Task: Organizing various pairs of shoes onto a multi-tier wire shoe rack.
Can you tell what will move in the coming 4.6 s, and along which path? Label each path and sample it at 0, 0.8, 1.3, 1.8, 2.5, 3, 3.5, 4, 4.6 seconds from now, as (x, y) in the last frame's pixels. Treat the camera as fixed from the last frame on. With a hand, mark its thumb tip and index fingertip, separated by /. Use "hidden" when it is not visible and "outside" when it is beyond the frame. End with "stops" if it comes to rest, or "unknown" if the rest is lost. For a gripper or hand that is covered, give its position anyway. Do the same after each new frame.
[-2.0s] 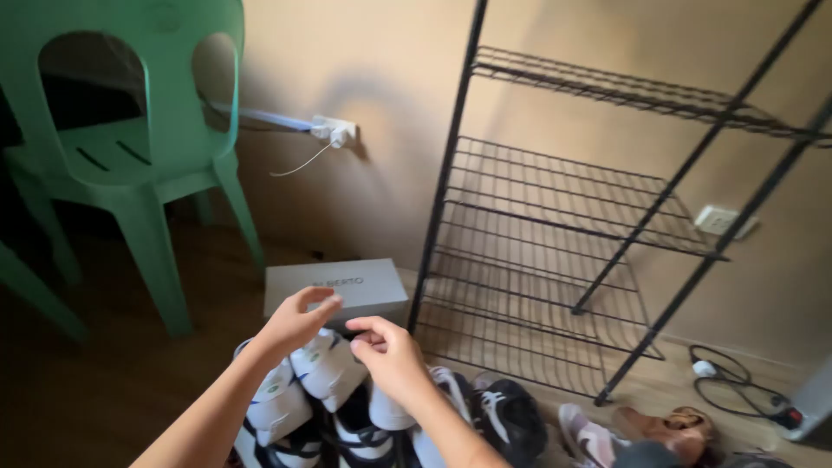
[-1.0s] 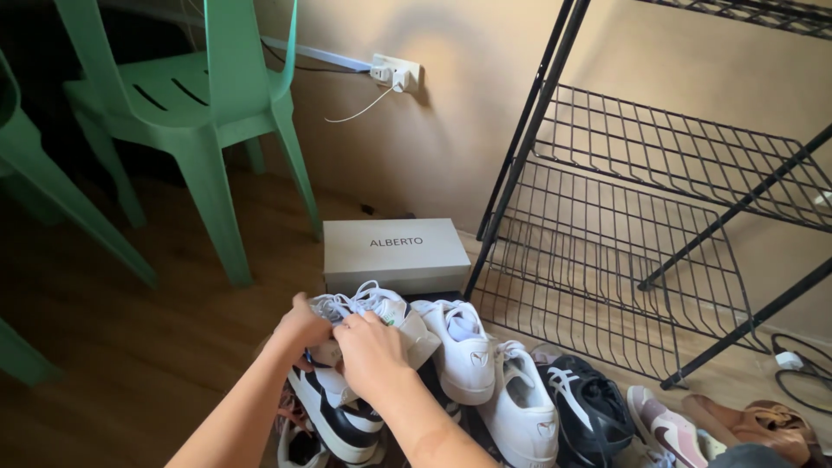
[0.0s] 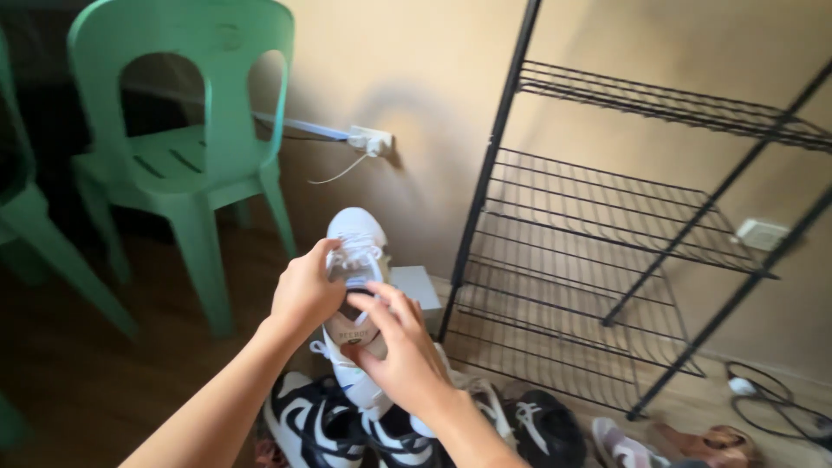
white sneaker with blue stripes: (355, 273) (538, 244) (615, 237) (740, 236) (767, 224) (756, 221) (751, 217) (782, 218) (715, 213)
left hand: (337, 281)/(337, 243) (507, 236)/(511, 203) (579, 242)/(578, 209) (773, 254)/(698, 223) (803, 259)/(747, 215) (787, 256)/(737, 260) (796, 249)/(742, 229) (761, 220)/(689, 208) (551, 209)/(485, 190)
right hand: (346, 353)/(352, 299) (516, 318)/(579, 263) (620, 300)/(654, 239) (769, 301)/(776, 252) (809, 289)/(810, 246) (811, 278)/(809, 241) (799, 278)/(805, 236) (779, 242)/(816, 204) (554, 238)/(586, 187)

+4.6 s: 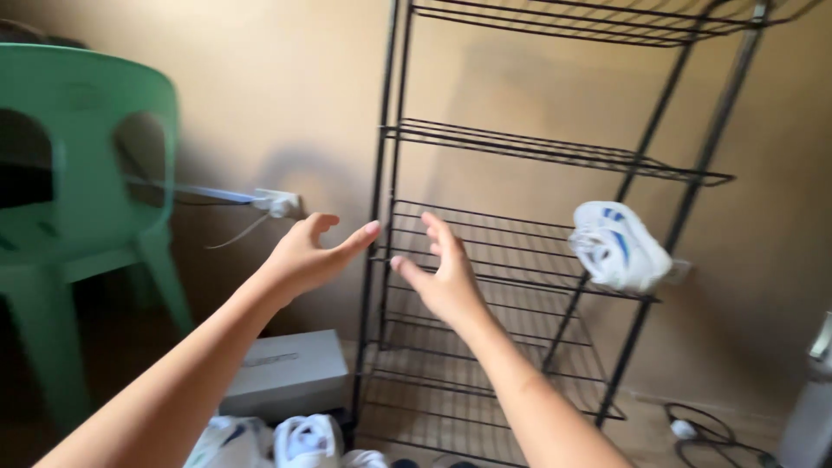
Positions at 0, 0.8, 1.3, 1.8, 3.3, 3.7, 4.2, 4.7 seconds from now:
white sneaker with blue stripes: (231, 445) (231, 445) (232, 450) (230, 445) (647, 269) (647, 241) (648, 227) (647, 226)
left hand: (375, 232)/(332, 222) (221, 392)/(196, 368) (218, 424)/(207, 436) (233, 410)/(209, 424) (684, 363)/(623, 276) (667, 297)/(629, 241) (665, 280)/(630, 230) (671, 281)/(626, 231)
right hand: (395, 264)/(426, 214) (237, 424)/(248, 360) (230, 452)/(237, 397) (211, 448)/(226, 399) (654, 313)/(701, 272) (656, 267)/(695, 231) (656, 252)/(696, 215) (657, 254)/(708, 217)

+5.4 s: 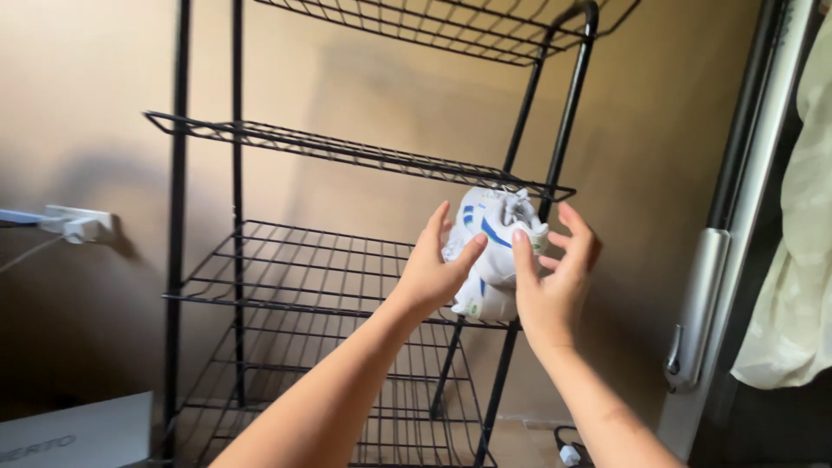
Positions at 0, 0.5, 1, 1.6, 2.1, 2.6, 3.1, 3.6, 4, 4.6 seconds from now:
white Puma sneaker: outside outside outside outside outside outside outside outside (286, 396) (415, 282)
left hand: (485, 240)/(445, 204) (292, 238)/(251, 207) outside outside outside outside outside/(1, 442) (200, 339)/(238, 366) (332, 250)/(329, 284) (395, 287)/(405, 294)
right hand: (517, 237)/(563, 208) (269, 234)/(321, 181) outside/(51, 336) outside outside outside outside/(49, 422) (231, 455)/(290, 359) (389, 351)/(409, 286) (437, 318)/(466, 269)

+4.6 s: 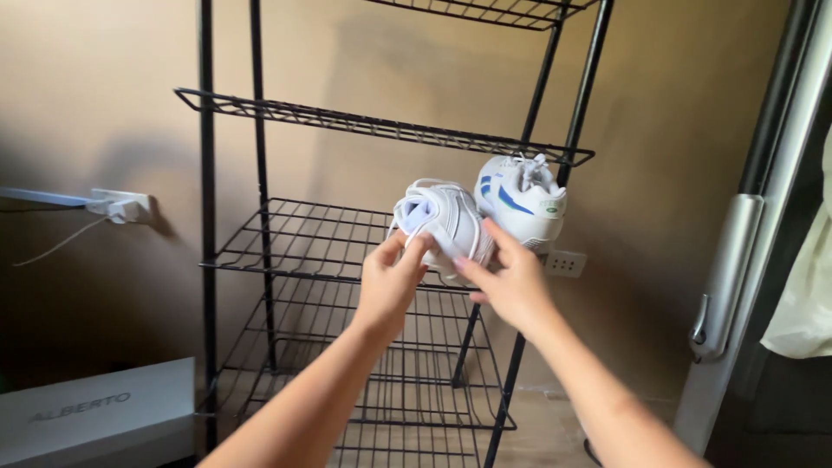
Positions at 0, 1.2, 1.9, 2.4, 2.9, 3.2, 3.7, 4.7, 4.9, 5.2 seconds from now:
white Puma sneaker: outside outside outside outside outside outside outside (350, 392) (408, 357) (461, 271)
left hand: (424, 236)/(432, 243) (430, 257)/(422, 247) (377, 298)/(363, 241) (205, 413)/(204, 337) outside outside outside (318, 363)/(305, 297) (380, 311)/(351, 276) (453, 295)/(423, 265)
right hand: (460, 263)/(484, 223) (457, 275)/(464, 238) (388, 282)/(396, 242) (217, 421)/(213, 386) outside outside outside outside/(385, 396) (447, 414)/(443, 347) (489, 330)/(505, 282)

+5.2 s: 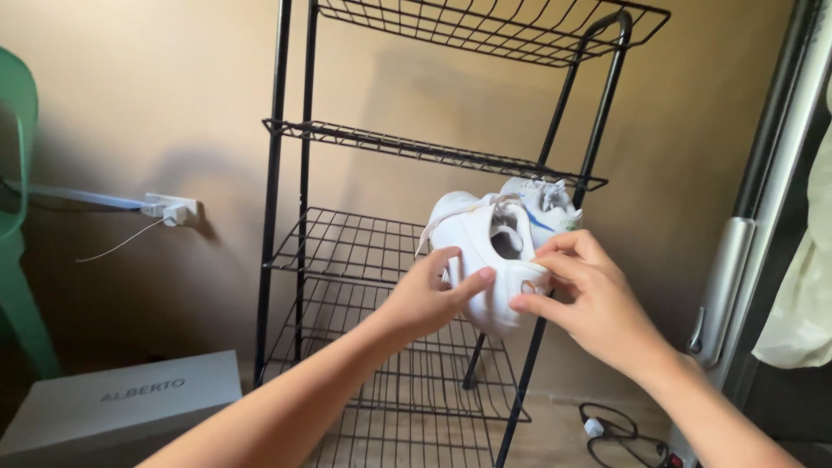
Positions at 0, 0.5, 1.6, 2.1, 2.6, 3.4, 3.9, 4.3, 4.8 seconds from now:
white Puma sneaker: (491, 260) (484, 212) (485, 204) (473, 203) stops
left hand: (489, 275)/(459, 255) (499, 262)/(466, 216) (493, 228)/(465, 208) (462, 212)/(437, 193) (350, 220)/(323, 195) (76, 426)/(72, 380) outside outside outside
right hand: (517, 302)/(530, 268) (493, 239)/(506, 213) (491, 213)/(499, 187) (467, 201)/(478, 179) (353, 219)/(367, 194) (78, 453)/(105, 400) outside outside outside

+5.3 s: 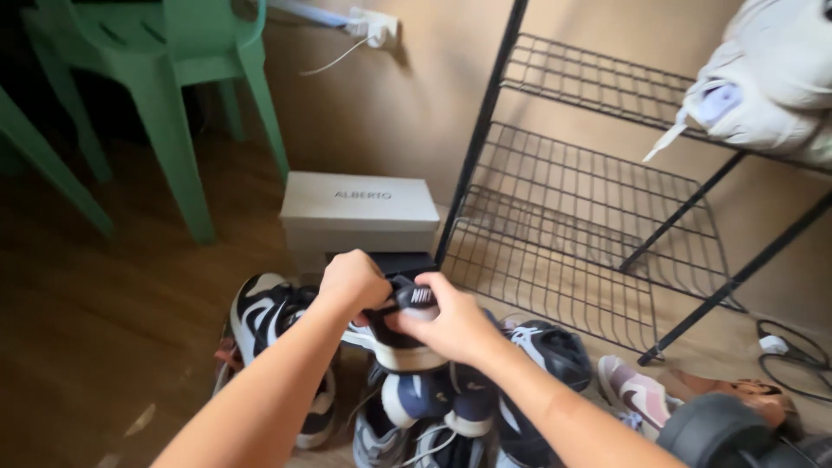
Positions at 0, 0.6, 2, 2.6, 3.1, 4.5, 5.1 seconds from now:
black and white Nike sneaker: (400, 322) (580, 185) (714, 54) (703, 58) (695, 56) (691, 69) (691, 69)
left hand: (380, 290)/(384, 289) (530, 127)/(531, 124) (638, 80)/(625, 64) (674, 104)/(627, 78) (667, 105)/(624, 76) (467, 49)/(386, 17) (270, 233)/(203, 179)
right hand: (396, 322)/(416, 287) (560, 221)/(597, 142) (700, 129)/(729, 28) (678, 133)/(682, 58) (668, 129)/(671, 60) (499, 66)/outside (283, 284)/(281, 174)

